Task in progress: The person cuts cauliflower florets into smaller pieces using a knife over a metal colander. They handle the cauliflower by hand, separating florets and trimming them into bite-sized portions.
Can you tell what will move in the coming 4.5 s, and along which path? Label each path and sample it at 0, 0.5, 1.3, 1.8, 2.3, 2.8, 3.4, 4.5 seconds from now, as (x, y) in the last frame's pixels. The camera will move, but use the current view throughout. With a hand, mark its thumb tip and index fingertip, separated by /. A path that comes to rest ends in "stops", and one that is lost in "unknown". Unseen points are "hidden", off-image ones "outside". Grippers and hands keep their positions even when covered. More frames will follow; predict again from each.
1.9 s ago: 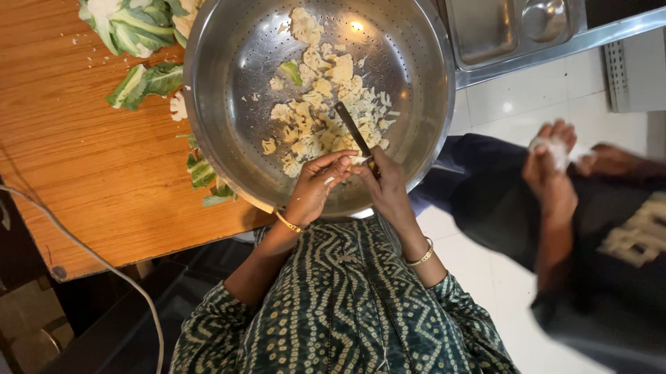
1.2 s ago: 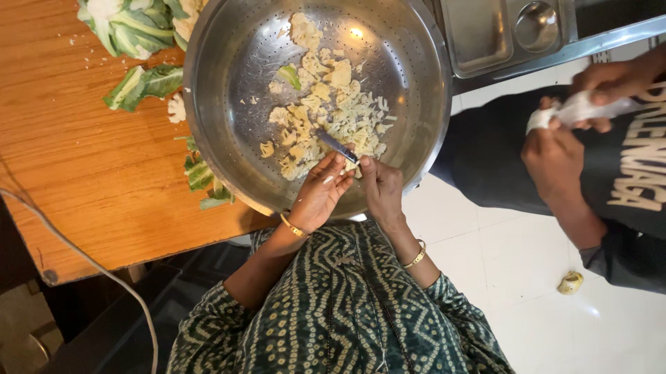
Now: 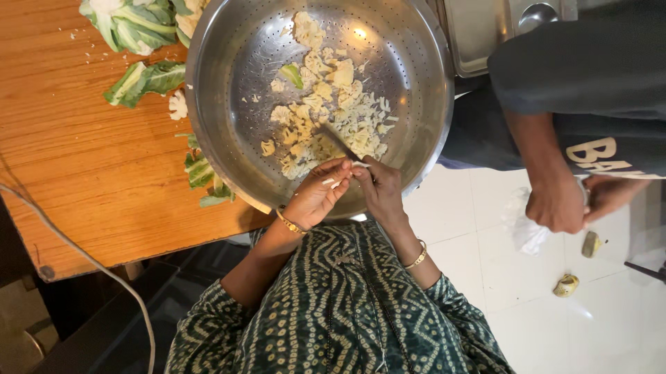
small knife with yellow handle: (349, 152) (341, 148) (352, 140) (336, 151) (362, 142) (386, 134) (376, 124) (337, 164)
pale cauliflower chunk: hidden hidden hidden hidden hidden hidden (333, 112) (362, 159)
left hand: (341, 169)/(347, 164) (342, 160)/(347, 155) (346, 167)/(349, 149) (349, 172)/(345, 148) (346, 171)/(348, 159) (297, 121)/(306, 109) (336, 127)/(335, 109) (363, 178)/(363, 127)
right hand: (354, 166)/(361, 171) (359, 157)/(362, 186) (348, 167)/(363, 151) (345, 170)/(361, 178) (369, 155)/(365, 186) (382, 155)/(380, 156) (375, 151)/(367, 152) (348, 178)/(364, 179)

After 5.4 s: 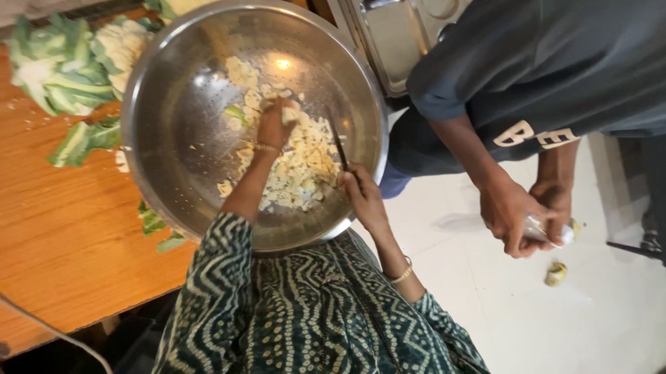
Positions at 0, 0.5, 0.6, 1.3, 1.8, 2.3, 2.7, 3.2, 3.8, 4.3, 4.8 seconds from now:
small knife with yellow handle: (338, 148) (313, 149) (318, 145) (337, 160) (318, 151) (310, 164) (306, 164) (306, 167) (290, 169) (321, 166) (345, 156)
small cauliflower floret: (289, 112) (291, 158) (299, 168) (311, 173) (313, 173) (297, 169) (299, 172) (300, 165) (298, 172) hidden hidden
left hand: (297, 119)/(286, 99) (286, 167)/(280, 135) (294, 179)/(284, 146) (307, 176)/(298, 144) (293, 162)/(306, 146) (271, 153)/(292, 154) (277, 154)/(299, 150) (269, 141)/(295, 149) (273, 154)/(296, 161) (236, 156)/(251, 136) (292, 135)/(288, 111)
right hand: (346, 173)/(343, 165) (302, 186)/(323, 173) (298, 189)/(322, 170) (308, 189)/(330, 176) (320, 174)/(328, 172) (315, 179)/(314, 187) (306, 182)/(320, 184) (315, 174)/(314, 192) (297, 186)/(308, 182) (329, 181)/(344, 195) (352, 184)/(356, 175)

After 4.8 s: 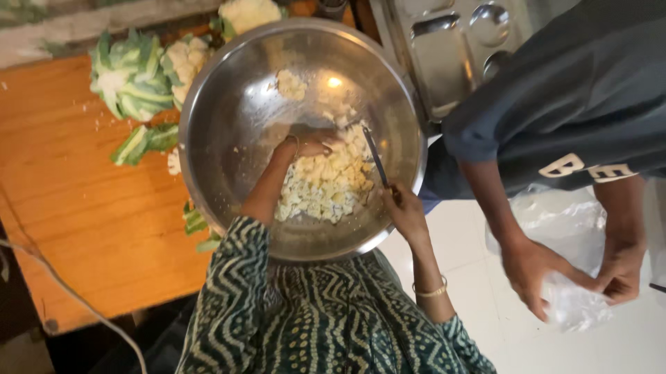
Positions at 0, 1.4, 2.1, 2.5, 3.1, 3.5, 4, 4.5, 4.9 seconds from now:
small knife with yellow handle: (378, 164) (341, 179) (346, 158) (355, 162) (354, 151) (335, 173) (338, 171) (322, 179) (350, 163)
broad cauliflower floret: (290, 85) (328, 193) (332, 180) (333, 186) (331, 175) (324, 188) (325, 183) (326, 187) (332, 183)
left hand: (326, 141)/(324, 118) (353, 205)/(319, 153) (303, 172)/(321, 153) (306, 177)/(318, 155) (298, 176)/(310, 154) (301, 163)/(315, 163) (300, 168)/(312, 159) (293, 174)/(319, 163) (303, 166)/(316, 163)
right hand: (382, 192)/(387, 184) (333, 218)/(354, 191) (331, 210)/(355, 185) (335, 210)/(348, 186) (340, 195)/(355, 173) (340, 201)/(349, 178) (330, 204)/(353, 197) (329, 206)/(355, 201) (342, 199)/(364, 201)

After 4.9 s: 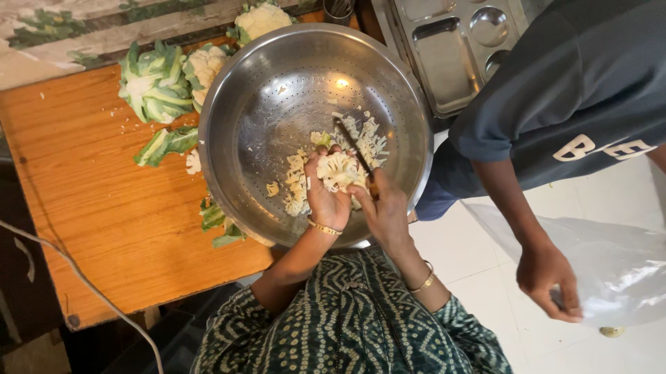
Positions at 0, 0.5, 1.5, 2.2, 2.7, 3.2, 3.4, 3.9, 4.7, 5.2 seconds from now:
small knife with yellow handle: (357, 153) (328, 168) (329, 160) (340, 166) (360, 139) (355, 140) (352, 139) (351, 144) (355, 128) (358, 142)
broad cauliflower floret: (339, 171) (334, 169) (334, 166) (325, 168) (343, 163) (345, 173) (344, 175) (340, 177) hidden hidden
left hand: (312, 157)/(324, 154) (299, 154)/(329, 156) (308, 151)/(335, 153) (297, 147)/(323, 144) (335, 165)/(338, 149) (338, 178)/(338, 157) (340, 174)/(339, 161) (332, 171)/(334, 164) (306, 179)/(304, 166) (302, 189)/(307, 178)
right hand: (349, 187)/(371, 190) (335, 188)/(347, 194) (333, 183)/(344, 170) (356, 173)/(355, 193) (349, 168)/(353, 160) (352, 176)/(353, 158) (348, 178)/(349, 163) (338, 179)/(346, 167) (363, 139)/(364, 130) (371, 163)/(374, 157)

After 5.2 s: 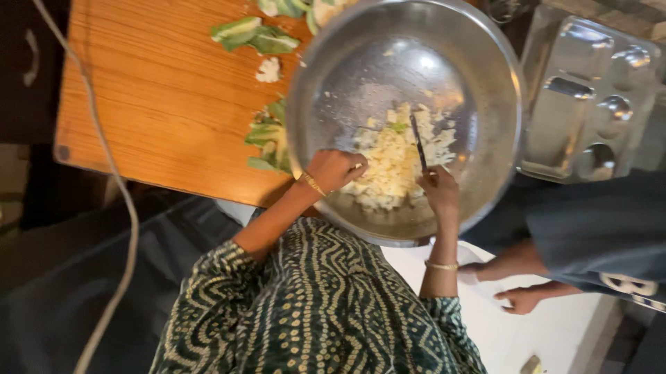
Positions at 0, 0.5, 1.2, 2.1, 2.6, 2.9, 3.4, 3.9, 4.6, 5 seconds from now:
small knife with yellow handle: (420, 150) (413, 134) (377, 119) (388, 140) (353, 112) (267, 137) (273, 147) (275, 150) (284, 135) (290, 147)
leafy cauliflower head: (328, 10) (328, 10) (328, 10) outside outside (227, 116) (234, 116) (238, 111) (238, 104) (239, 111)
cauliflower stalk with leaves: (271, 137) (295, 131) (259, 59) stops
left hand: (352, 163)/(362, 155) (301, 178)/(310, 171) outside outside (180, 6)/(235, 10) (203, 114)/(239, 123) (241, 126)/(217, 102) (258, 118)/(228, 85) (258, 125)/(228, 91) (256, 121)/(233, 92)
right hand: (419, 176)/(425, 172) (407, 160)/(412, 155) (372, 146)/(375, 139) (375, 167)/(378, 161) (345, 148)/(350, 136) (281, 171)/(282, 152) (287, 180)/(286, 156) (293, 185)/(293, 168) (282, 156)/(287, 147) (282, 162)/(289, 147)

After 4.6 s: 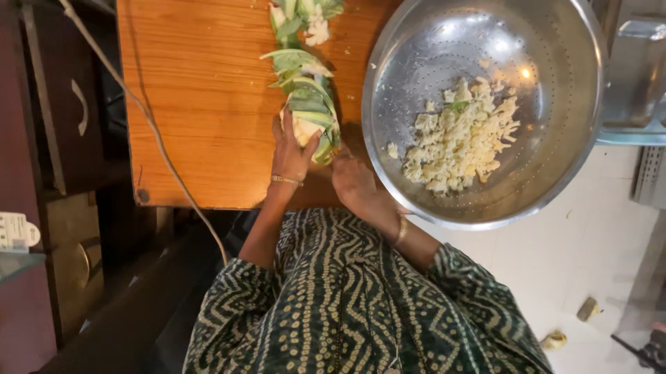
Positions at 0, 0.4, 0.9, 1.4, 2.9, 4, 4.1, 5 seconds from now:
small knife with yellow handle: (339, 145) (347, 157) (343, 154) (338, 150) (383, 4) (473, 188) (485, 190) (420, 150)
large steel colander: (485, 102) (485, 102) (485, 102) (485, 102) (485, 102) (450, 121) (454, 131) (460, 123)
leafy cauliflower head: (311, 125) (314, 130) (311, 125) (279, 121) (274, 137) (388, 126) (395, 141) (400, 138)
cauliflower stalk with leaves: (300, 65) (300, 65) (300, 65) (300, 65) (331, 61) (320, 57) stops
left hand: (320, 140)/(287, 111) (319, 137)/(291, 111) (315, 136)/(291, 109) (276, 132)/(246, 109) (260, 140)/(243, 122) (388, 125)/(370, 115) (391, 136)/(368, 116) (388, 141)/(373, 114)
right hand: (340, 167)/(343, 157) (342, 173)/(345, 157) (339, 169)/(342, 163) (349, 191)/(357, 185) (369, 36)/(372, 38) (474, 213)/(476, 215) (483, 217)/(484, 220) (427, 181)/(427, 160)

